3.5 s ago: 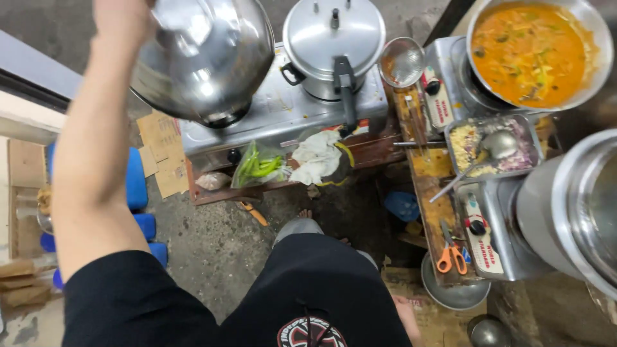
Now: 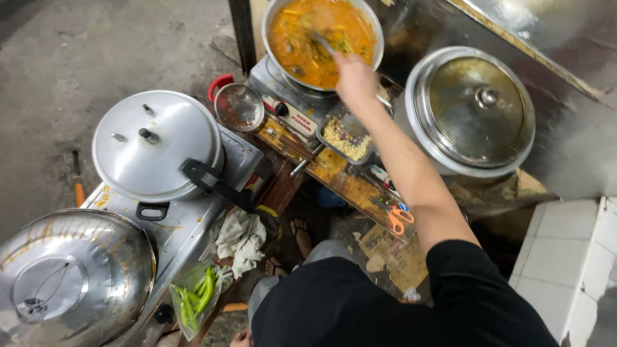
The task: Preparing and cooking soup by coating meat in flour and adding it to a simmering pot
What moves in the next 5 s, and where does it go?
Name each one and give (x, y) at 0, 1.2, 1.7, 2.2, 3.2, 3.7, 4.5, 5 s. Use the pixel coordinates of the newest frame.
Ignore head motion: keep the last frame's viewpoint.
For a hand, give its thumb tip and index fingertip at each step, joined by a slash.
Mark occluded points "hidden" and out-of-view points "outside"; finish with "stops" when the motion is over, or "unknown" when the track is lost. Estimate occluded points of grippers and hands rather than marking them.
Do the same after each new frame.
long metal ladle: (329, 48) (368, 27) (339, 60) (369, 50) (360, 71) (371, 51) (333, 39) (365, 34)
right hand: (351, 78)/(336, 54) (375, 45)/(371, 45) (354, 63)/(356, 67) (386, 59)/(377, 62) (378, 79)/(370, 82) (391, 61)/(382, 62) (335, 45)/(341, 60) (378, 43)/(374, 42)

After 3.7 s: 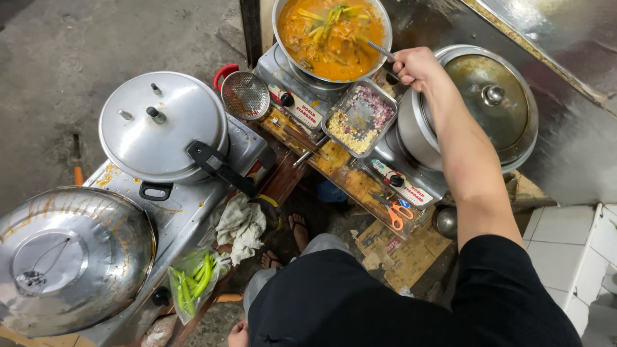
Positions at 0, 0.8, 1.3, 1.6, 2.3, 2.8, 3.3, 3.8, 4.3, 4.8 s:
long metal ladle: (378, 49) (340, 34) (372, 31) (362, 12) (367, 68) (335, 61) (361, 58) (371, 48) (374, 21) (344, 53)
right hand: (397, 60)/(388, 60) (342, 41)/(348, 56) (384, 42)/(381, 41) (367, 33)/(364, 34) (395, 96)/(381, 78) (361, 83)/(349, 68) (372, 68)/(367, 73) (390, 56)/(381, 56) (389, 31)/(385, 28) (360, 60)/(353, 60)

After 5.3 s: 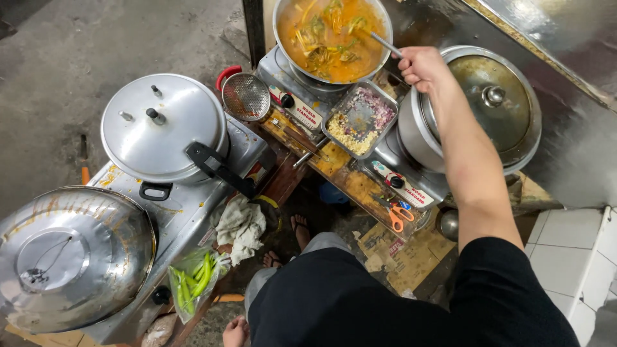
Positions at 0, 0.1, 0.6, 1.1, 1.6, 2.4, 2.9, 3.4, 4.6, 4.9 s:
long metal ladle: (383, 42) (388, 40) (389, 64) (359, 72) (338, 57) (367, 12) (323, 22) (372, 55) (343, 39) (350, 44)
left hand: (242, 317)/(244, 318) (243, 315)/(245, 316) (247, 319)/(248, 318) (248, 310)/(250, 309) (247, 305)/(247, 304) (246, 302)/(248, 302) (249, 308)/(251, 311) (245, 307)/(245, 308) (247, 307)/(249, 304) (247, 300)/(248, 303)
right hand: (404, 55)/(394, 57) (409, 51)/(400, 50) (420, 87)/(402, 69) (387, 106)/(373, 84) (358, 71)/(359, 76) (380, 30)/(375, 32) (339, 47)/(335, 43) (407, 72)/(391, 63) (367, 62)/(359, 54) (376, 77)/(366, 61)

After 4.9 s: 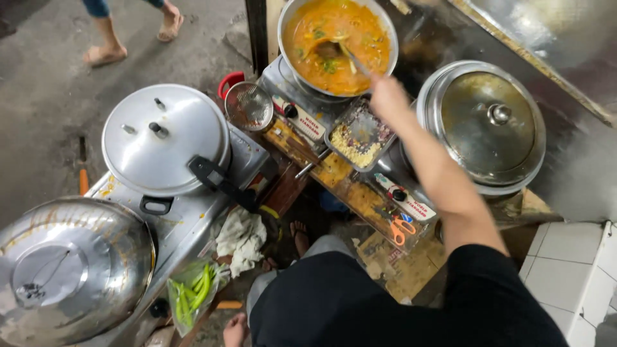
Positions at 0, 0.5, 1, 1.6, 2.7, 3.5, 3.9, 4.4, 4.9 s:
long metal ladle: (354, 62) (371, 64) (408, 65) (371, 13) (367, 72) (393, 48) (381, 35) (389, 34) (379, 63)
left hand: (245, 312)/(246, 315) (244, 317)/(245, 320) (246, 319)/(248, 323) (249, 315)/(248, 320) (241, 327)/(243, 329) (244, 313)/(244, 313) stops
right hand: (380, 95)/(369, 79) (381, 78)/(375, 78) (452, 94)/(430, 74) (404, 37)/(389, 12) (385, 79)/(378, 84) (415, 61)/(411, 57) (409, 52)/(402, 48) (422, 56)/(410, 51) (419, 91)/(395, 72)

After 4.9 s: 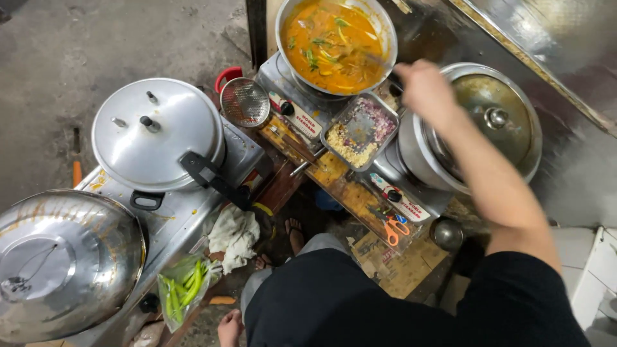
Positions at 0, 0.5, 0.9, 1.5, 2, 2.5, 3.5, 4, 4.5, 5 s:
long metal ladle: (378, 62) (364, 82) (360, 88) (398, 70) (362, 77) (355, 71) (353, 77) (367, 63) (374, 43) (364, 73)
left hand: (240, 310)/(241, 308) (237, 307)/(238, 307) (234, 309)/(236, 309) (228, 312)/(229, 313) (229, 314)/(230, 314) (236, 315)/(237, 314) (238, 309)/(239, 307) (236, 305)/(237, 304) (230, 313)/(230, 312) (230, 309)/(232, 311)
right hand: (418, 91)/(394, 71) (402, 105)/(386, 94) (387, 122)/(373, 104) (422, 104)/(415, 94) (373, 105)/(371, 109) (366, 110)/(360, 120) (373, 78)/(363, 77) (410, 59)/(398, 59) (392, 55)/(386, 52) (405, 70)/(392, 74)

